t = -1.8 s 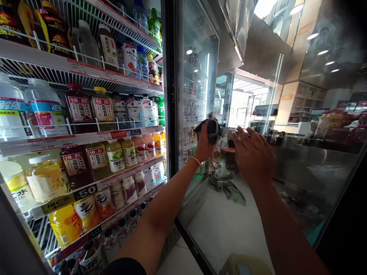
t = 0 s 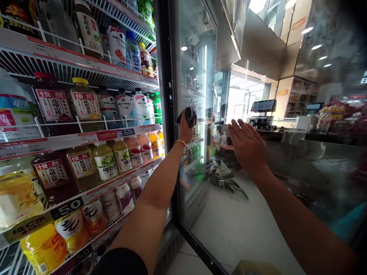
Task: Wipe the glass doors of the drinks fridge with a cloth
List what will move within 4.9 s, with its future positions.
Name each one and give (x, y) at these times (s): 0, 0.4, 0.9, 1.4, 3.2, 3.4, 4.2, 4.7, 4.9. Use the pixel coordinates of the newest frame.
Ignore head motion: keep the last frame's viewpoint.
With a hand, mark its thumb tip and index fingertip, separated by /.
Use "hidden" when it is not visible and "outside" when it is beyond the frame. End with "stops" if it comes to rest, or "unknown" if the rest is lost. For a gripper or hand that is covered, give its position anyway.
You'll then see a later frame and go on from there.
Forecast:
dark cleaning cloth: (188, 118) (193, 135) (180, 132) (189, 128) (210, 133) (223, 135) (223, 135) (263, 125) (232, 118)
glass fridge door: (244, 126) (243, 126) (241, 127) (241, 127) (265, 124) (263, 124) (252, 128) (250, 124) (251, 123)
left hand: (193, 122)/(185, 110) (199, 140)/(191, 125) (184, 135)/(176, 125) (193, 134)/(186, 120) (218, 140)/(208, 124) (230, 144)/(229, 123) (230, 142)/(228, 123) (261, 135)/(277, 115) (238, 128)/(240, 108)
right hand: (235, 138)/(226, 123) (232, 140)/(225, 126) (229, 142)/(222, 131) (228, 143)/(221, 131) (242, 136)/(233, 121) (239, 137)/(229, 123) (268, 145)/(269, 126) (286, 143)/(285, 127) (285, 142)/(290, 126)

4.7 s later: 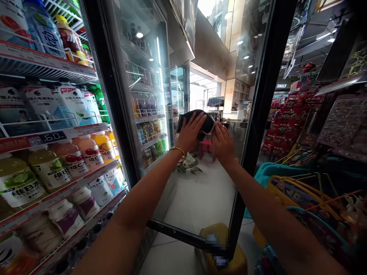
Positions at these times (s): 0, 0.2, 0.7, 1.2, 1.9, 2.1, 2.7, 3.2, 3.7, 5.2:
dark cleaning cloth: (197, 124) (175, 119) (200, 127) (185, 132) (186, 132) (206, 132) (202, 130) (210, 111) (230, 117) (222, 150)
glass fridge door: (188, 124) (189, 123) (190, 123) (191, 122) (192, 122) (192, 123) (194, 120) stops
left hand: (197, 132)/(204, 116) (181, 127)/(179, 109) (202, 136)/(210, 119) (190, 141)/(192, 124) (191, 140)/(192, 122) (209, 140)/(215, 122) (205, 138)/(210, 118) (213, 122)/(219, 99) (230, 127)/(245, 107) (224, 158)/(233, 141)
right hand: (212, 137)/(210, 125) (212, 136)/(212, 124) (218, 138)/(214, 126) (218, 137)/(217, 125) (229, 135)/(221, 124) (234, 135)/(225, 125) (237, 137)/(241, 144) (237, 134)/(237, 139) (240, 135)/(241, 141) (238, 137)/(240, 142)

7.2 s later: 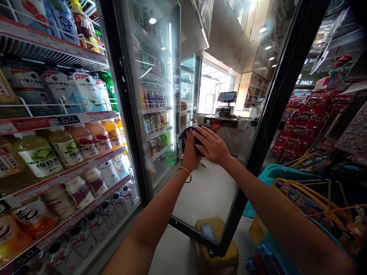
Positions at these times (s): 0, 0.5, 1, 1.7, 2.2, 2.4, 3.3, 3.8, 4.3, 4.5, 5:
dark cleaning cloth: (192, 141) (196, 139) (207, 129) (195, 122) (198, 127) (181, 121) (172, 138) (167, 124) (169, 137) (168, 141) (170, 137)
glass fridge door: (198, 113) (197, 114) (194, 116) (193, 118) (195, 118) (194, 119) (195, 119) (196, 118) (194, 118) stops
left hand: (198, 147)/(194, 131) (197, 156)/(176, 138) (190, 155)/(171, 130) (187, 156)/(171, 132) (177, 155)/(162, 130) (177, 155)/(162, 130) (176, 156)/(162, 130) (176, 156)/(161, 132) (167, 142)/(161, 129) (172, 141)/(168, 128) (174, 133)/(169, 123)
right hand: (199, 147)/(195, 133) (197, 143)/(190, 136) (198, 140)/(197, 129) (189, 132)/(192, 120) (192, 135)/(190, 124) (180, 129)/(178, 118) (174, 144)/(168, 138) (167, 129)/(163, 121) (170, 146)/(164, 134) (170, 147)/(165, 128) (181, 141)/(178, 131)

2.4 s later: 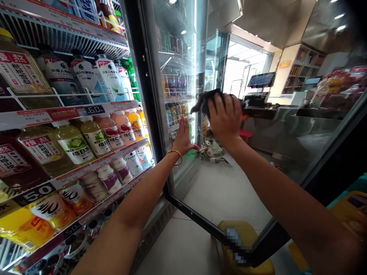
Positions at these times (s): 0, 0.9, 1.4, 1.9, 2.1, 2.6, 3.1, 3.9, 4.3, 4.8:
dark cleaning cloth: (213, 105) (199, 128) (193, 109) (196, 126) (195, 131) (196, 126) (189, 146) (182, 143) (202, 125) (211, 153)
glass fridge door: (229, 102) (230, 102) (231, 101) (233, 98) (233, 98) (231, 99) (226, 103) (234, 104) (244, 100) (251, 99)
left hand: (203, 148)/(186, 118) (202, 149)/(186, 118) (202, 148)/(185, 120) (194, 131)/(187, 115) (201, 130)/(195, 114) (202, 120)/(196, 108) (192, 137)/(186, 127) (184, 138)/(176, 131) (207, 118)/(200, 106) (213, 144)/(204, 132)
right hand: (211, 115)/(208, 100) (202, 135)/(194, 127) (194, 116)/(188, 106) (196, 137)/(190, 122) (198, 138)/(193, 114) (213, 131)/(208, 117) (213, 132)/(206, 121) (214, 131)/(205, 121) (222, 125)/(212, 110) (228, 124)/(215, 113)

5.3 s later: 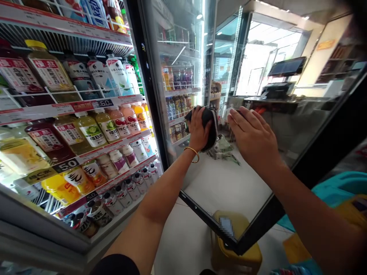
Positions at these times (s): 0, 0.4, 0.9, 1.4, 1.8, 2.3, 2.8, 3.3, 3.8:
dark cleaning cloth: (205, 127) (218, 146) (212, 134) (237, 134) (232, 161) (232, 141) (241, 164) hidden hidden
glass fridge door: (224, 93) (224, 91) (224, 91) (224, 93) (223, 94) (220, 92) (215, 89) (198, 84) (164, 85)
left hand: (210, 121)/(204, 108) (227, 140)/(220, 125) (213, 125)/(204, 114) (253, 130)/(246, 108) (240, 153)/(229, 134) (238, 130)/(224, 113) (213, 131)/(247, 119) unknown
right hand: (235, 131)/(224, 114) (249, 135)/(238, 117) (259, 134)/(251, 112) (267, 136)/(261, 108) (272, 138)/(267, 109) (274, 148)/(256, 119) (230, 176)/(252, 121) unknown

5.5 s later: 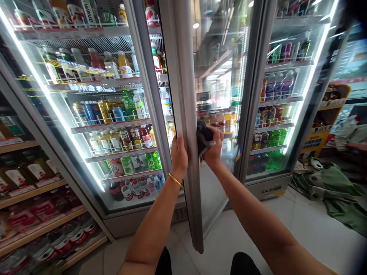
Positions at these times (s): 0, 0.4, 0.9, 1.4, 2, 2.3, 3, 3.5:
dark cleaning cloth: (204, 137) (184, 139) (183, 140) (183, 128) (179, 127) (173, 129) (182, 120) (181, 124)
glass fridge door: (215, 115) (207, 116) (205, 117) (201, 118) stops
left hand: (179, 134)/(186, 137) (173, 135)/(167, 128) (176, 137)/(162, 126) (166, 133)/(159, 124) (163, 131)/(159, 121) stops
right hand: (203, 136)/(207, 128) (186, 138)/(184, 128) (184, 140)/(182, 133) (184, 128)/(183, 122) (180, 127)/(178, 122) (172, 132)/(170, 126) (181, 122)/(181, 117) (181, 124)/(181, 119)

